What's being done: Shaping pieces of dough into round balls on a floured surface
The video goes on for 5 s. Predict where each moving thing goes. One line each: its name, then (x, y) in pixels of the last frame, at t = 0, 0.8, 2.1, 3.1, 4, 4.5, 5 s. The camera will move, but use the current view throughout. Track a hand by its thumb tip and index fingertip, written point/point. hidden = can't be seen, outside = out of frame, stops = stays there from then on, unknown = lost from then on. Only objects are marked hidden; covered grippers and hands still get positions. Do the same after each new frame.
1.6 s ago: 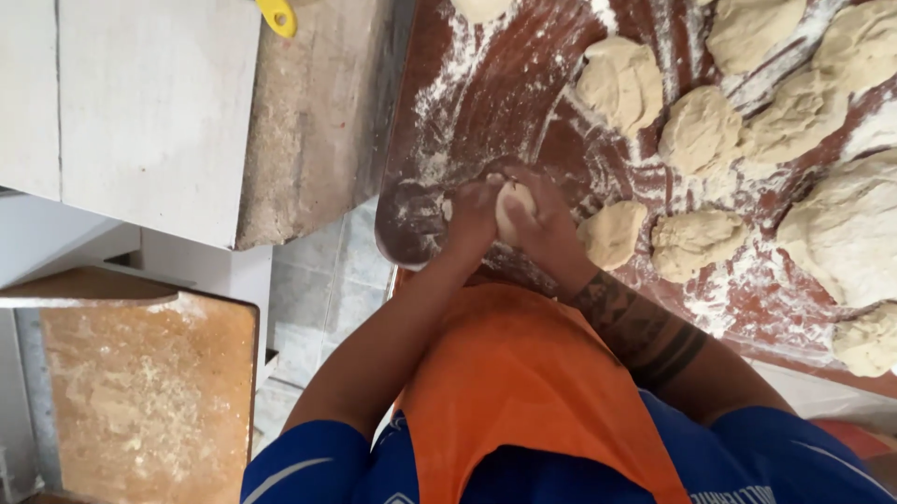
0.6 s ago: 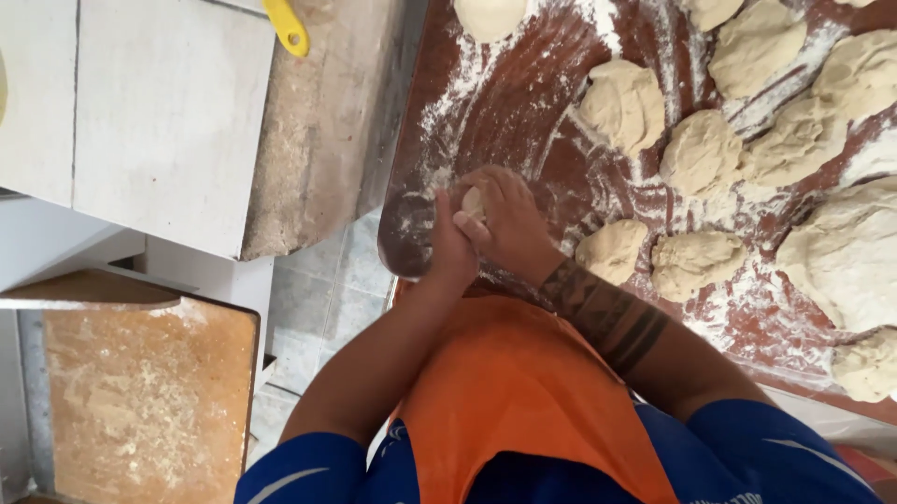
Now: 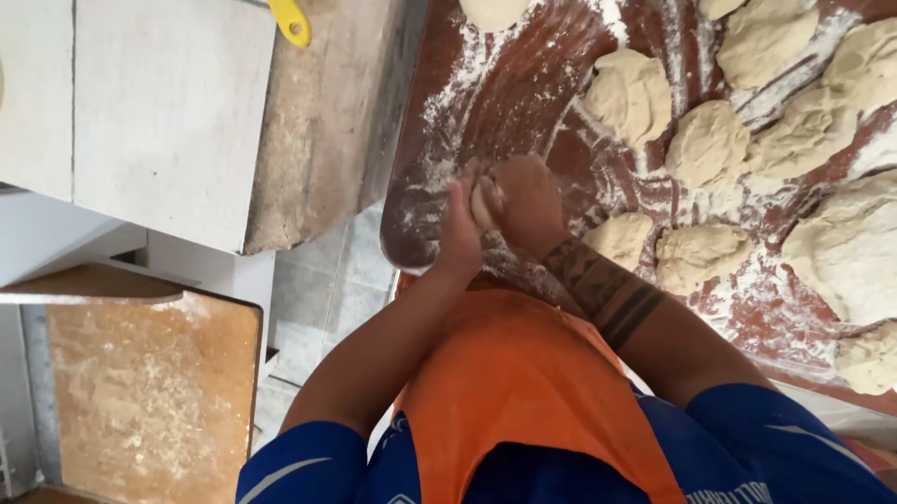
small dough piece: (485, 204) (460, 202) (455, 169) (480, 88) stops
small dough piece: (629, 95) (629, 95) (629, 95) (628, 87) (499, 233) (517, 262) (501, 232)
left hand: (455, 177)/(474, 157) (418, 170)/(453, 158) (427, 133)/(444, 137) (482, 188)/(469, 153) (451, 205)/(508, 185) (513, 255)/(520, 224) (475, 185)/(489, 190)
right hand: (478, 189)/(496, 195) (470, 207)/(470, 179) (585, 131)/(588, 115) (600, 131)/(632, 63) (513, 269)/(522, 233) (489, 289)/(560, 219) (609, 194)/(597, 178)

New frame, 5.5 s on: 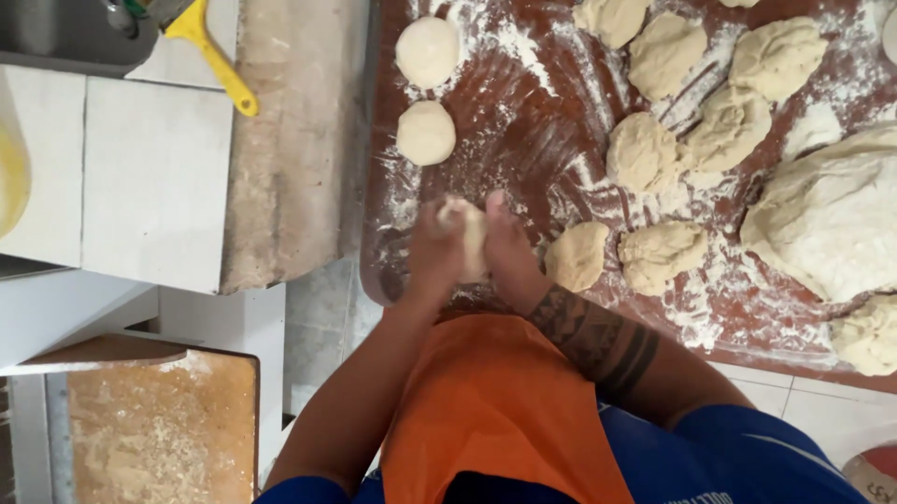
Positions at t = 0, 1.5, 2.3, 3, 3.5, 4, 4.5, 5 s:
small dough piece: (467, 238) (486, 223) (464, 211) (441, 204) (439, 223) (449, 246) (454, 254) (450, 255)
left hand: (467, 207)/(447, 201) (476, 193)/(471, 193) (434, 181)/(447, 193) (410, 180)/(432, 186) (421, 198)/(425, 210) (407, 223)/(402, 230) (386, 226)/(409, 203) (390, 225)/(416, 216)
right hand: (470, 183)/(468, 214) (482, 185)/(469, 199) (469, 170)/(460, 188) (470, 181)/(465, 168) (452, 232)/(463, 233) (442, 244)/(450, 236) (446, 242)/(464, 245) (443, 244)/(460, 246)

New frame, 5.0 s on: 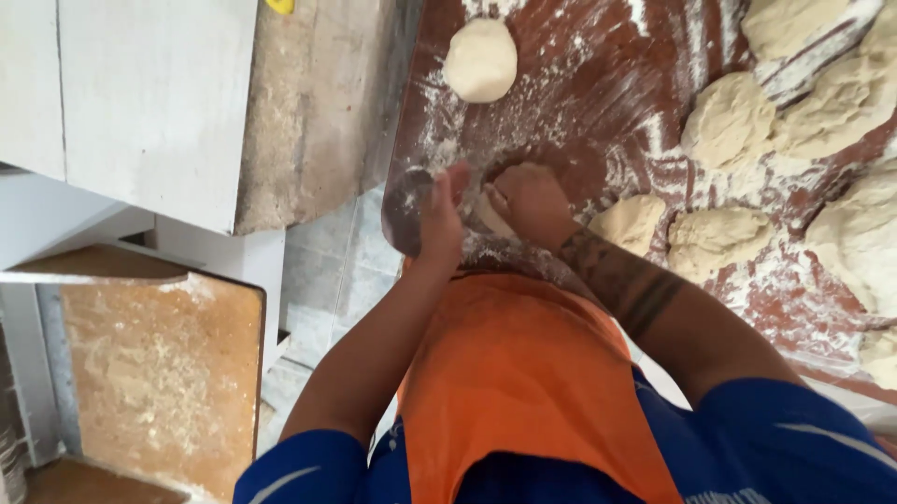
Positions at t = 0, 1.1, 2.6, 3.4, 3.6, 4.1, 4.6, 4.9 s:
small dough piece: (495, 209) (453, 209) (460, 149) stops
small dough piece: (628, 224) (628, 224) (624, 214) (575, 205) (588, 214) (579, 222) (765, 301) (683, 294)
left hand: (439, 171)/(465, 160) (417, 179)/(454, 163) (491, 197)/(484, 157) (584, 179)/(582, 175) (627, 204)/(605, 187) (621, 192)/(581, 173) (588, 207)/(575, 208) (575, 213)/(565, 213)
right hand: (487, 193)/(504, 198) (484, 175)/(467, 168) (603, 225)/(620, 196) (680, 207)/(680, 182) (626, 202)/(620, 189) (632, 228)/(626, 194) (734, 299)/(760, 302) (656, 282)/(674, 278)

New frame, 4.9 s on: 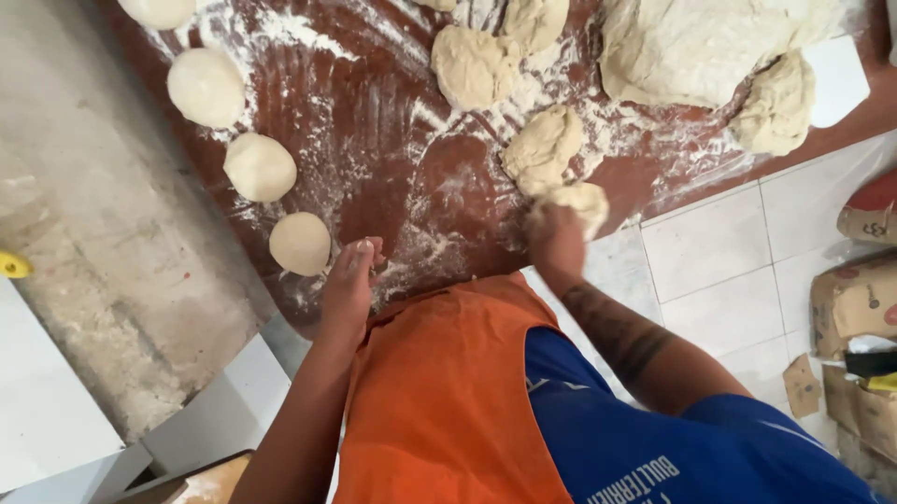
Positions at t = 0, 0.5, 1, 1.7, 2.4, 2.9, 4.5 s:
small dough piece: (575, 209) (418, 202) (352, 262) (384, 261) (422, 244) (383, 260) (360, 208)
left hand: (366, 240)/(378, 239) (353, 230)/(360, 227) (316, 224)/(347, 212) (318, 217)/(329, 224) (384, 246)/(369, 227) (383, 222)/(385, 215) (332, 210)/(333, 210)
right hand: (532, 221)/(543, 208) (392, 200)/(403, 187) (471, 152)/(451, 167) (435, 205)/(421, 197) (422, 240)/(423, 222) (373, 229)/(373, 221) (380, 218)/(383, 198)

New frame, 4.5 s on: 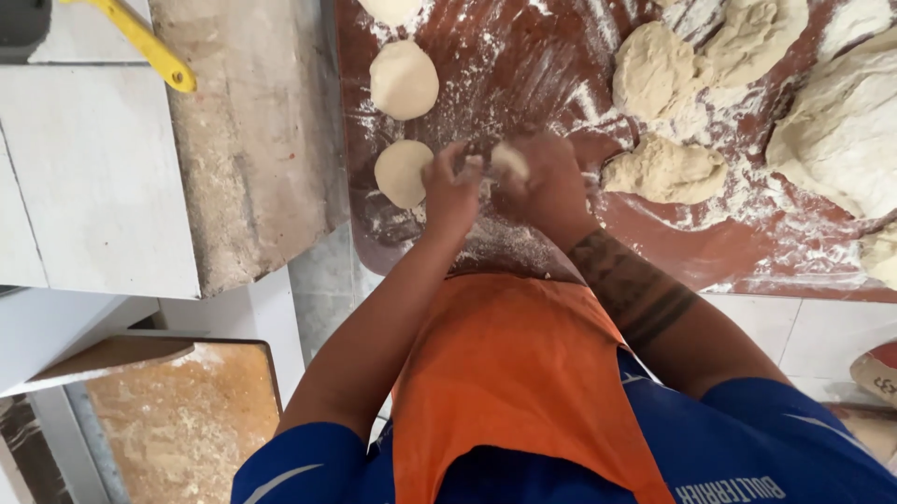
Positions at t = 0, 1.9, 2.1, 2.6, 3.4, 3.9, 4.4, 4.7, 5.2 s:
small dough piece: (510, 164) hidden hidden (473, 193) (374, 240) (380, 212) (387, 228) (398, 233) (403, 229)
small dough piece: (666, 171) (666, 171) (666, 171) (666, 171) (666, 171) (666, 171) (659, 140) (616, 192) (615, 161)
right hand: (502, 180)/(513, 163) (586, 220)/(599, 199) (480, 234)/(489, 206) (464, 198)/(483, 179) (441, 248)/(448, 215) (518, 262)/(526, 238) (599, 149)/(644, 121) (605, 217)/(618, 193) (594, 183)/(603, 157)

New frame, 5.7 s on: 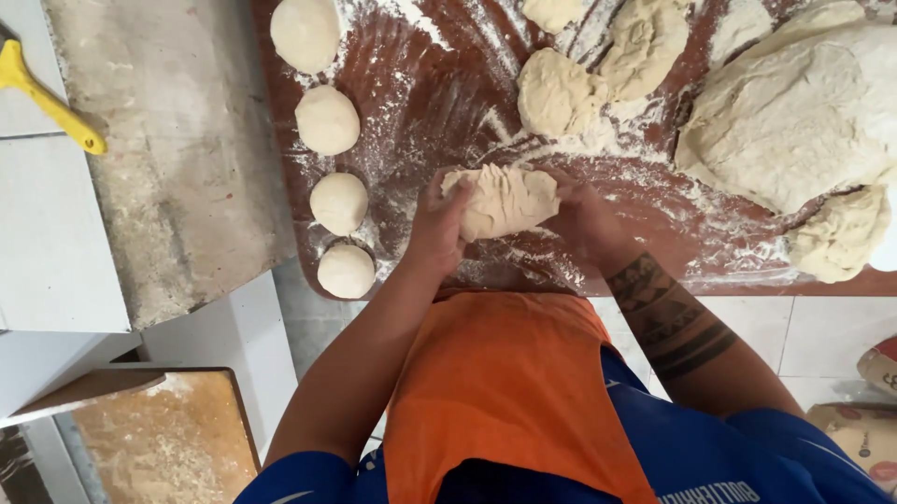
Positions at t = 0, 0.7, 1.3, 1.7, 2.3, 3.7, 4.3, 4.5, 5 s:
small dough piece: (500, 200) (486, 190) (480, 212) (490, 205) (474, 218) (454, 227) (451, 175) (443, 197) (441, 203)
left hand: (467, 181)/(461, 172) (476, 171)/(465, 164) (487, 177)/(456, 168) (479, 183)/(464, 185) (446, 180)/(436, 184) (424, 198)/(417, 191) (389, 173)/(389, 177) (399, 171)/(402, 173) (393, 186)/(375, 171)
right hand: (550, 195)/(520, 169) (554, 153)/(537, 142) (516, 180)/(494, 179) (489, 182)/(479, 195) (469, 181)/(477, 185) (445, 214)/(455, 217) (433, 189)/(438, 173) (413, 166)/(421, 169) (442, 203)/(447, 198)

